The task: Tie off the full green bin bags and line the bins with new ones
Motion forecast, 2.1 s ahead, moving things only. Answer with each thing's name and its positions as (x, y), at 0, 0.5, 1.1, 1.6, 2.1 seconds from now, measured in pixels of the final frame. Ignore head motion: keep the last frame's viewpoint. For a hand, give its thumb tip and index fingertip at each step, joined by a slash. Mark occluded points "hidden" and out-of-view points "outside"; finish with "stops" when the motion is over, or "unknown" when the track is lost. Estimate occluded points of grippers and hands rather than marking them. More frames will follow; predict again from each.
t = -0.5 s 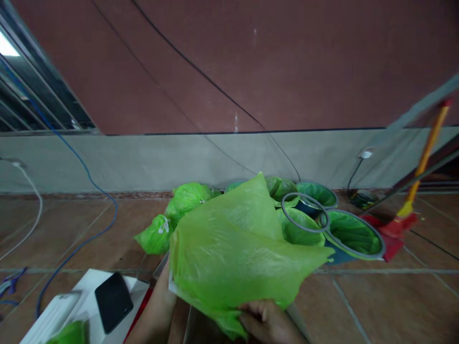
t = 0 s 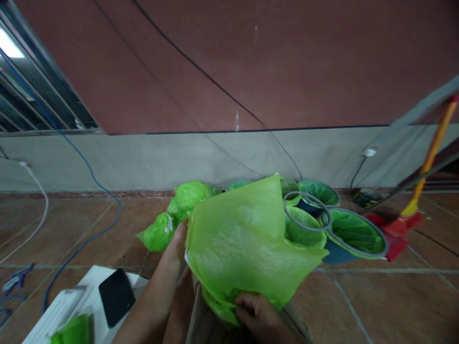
new green bin bag: (245, 248) (267, 266) (247, 262) (242, 261) (244, 255)
right hand: (234, 313)/(237, 322) (225, 330)/(221, 328) (261, 241)/(259, 238) (276, 238)/(276, 240) (301, 225)/(297, 212)

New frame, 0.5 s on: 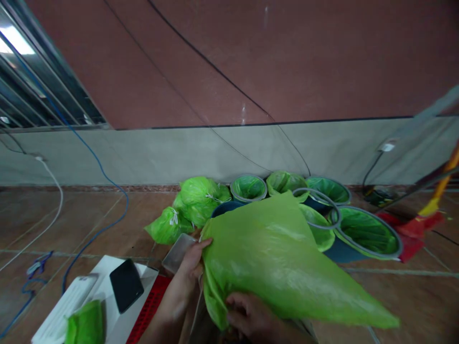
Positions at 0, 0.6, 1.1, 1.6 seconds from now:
new green bin bag: (273, 263) (251, 258) (247, 257) (249, 251)
right hand: (229, 323)/(225, 321) (267, 238)/(264, 235) (282, 235)/(282, 237) (309, 222)/(305, 209)

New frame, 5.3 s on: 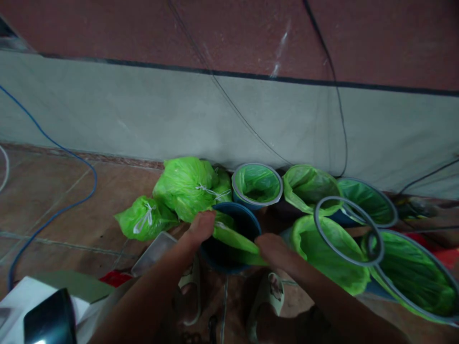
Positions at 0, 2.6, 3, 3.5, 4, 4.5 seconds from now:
new green bin bag: (235, 241) (232, 252) (238, 248) (243, 240) stops
right hand: (261, 252)/(259, 252) (245, 233)/(243, 229) (266, 229)/(265, 236) (254, 233)/(250, 210) (253, 218)/(254, 222) (250, 225)/(250, 200)

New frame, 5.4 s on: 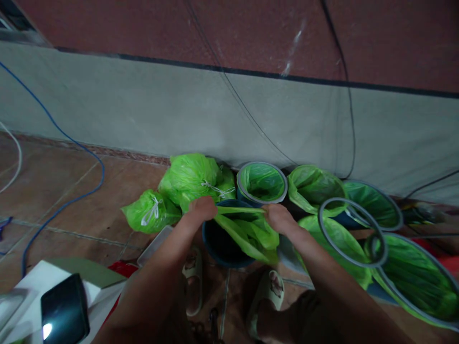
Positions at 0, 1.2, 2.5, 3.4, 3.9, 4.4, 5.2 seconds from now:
new green bin bag: (251, 233) (238, 240) (241, 245) (245, 242) (246, 236) (246, 239) (246, 234)
left hand: (211, 208)/(211, 211) (238, 209)/(232, 213) (235, 222)/(235, 220) (231, 202)/(226, 211) (232, 194)/(229, 204) (238, 208)/(232, 207) (212, 194)/(215, 193)
right hand: (264, 212)/(263, 217) (261, 205)/(257, 208) (246, 211)/(242, 208) (257, 202)/(254, 205) (253, 203)/(252, 194) (249, 217)/(244, 207) (263, 208)/(263, 198)

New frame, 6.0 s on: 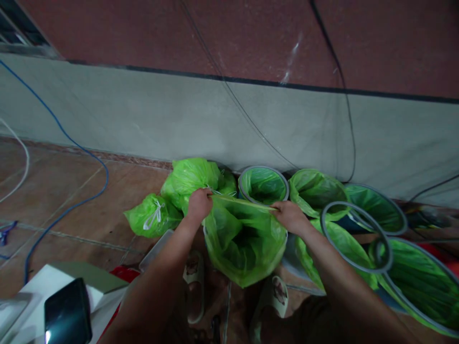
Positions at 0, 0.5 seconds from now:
left hand: (207, 199)/(212, 197) (223, 203)/(222, 207)
right hand: (271, 210)/(267, 211) (261, 220)/(262, 205)

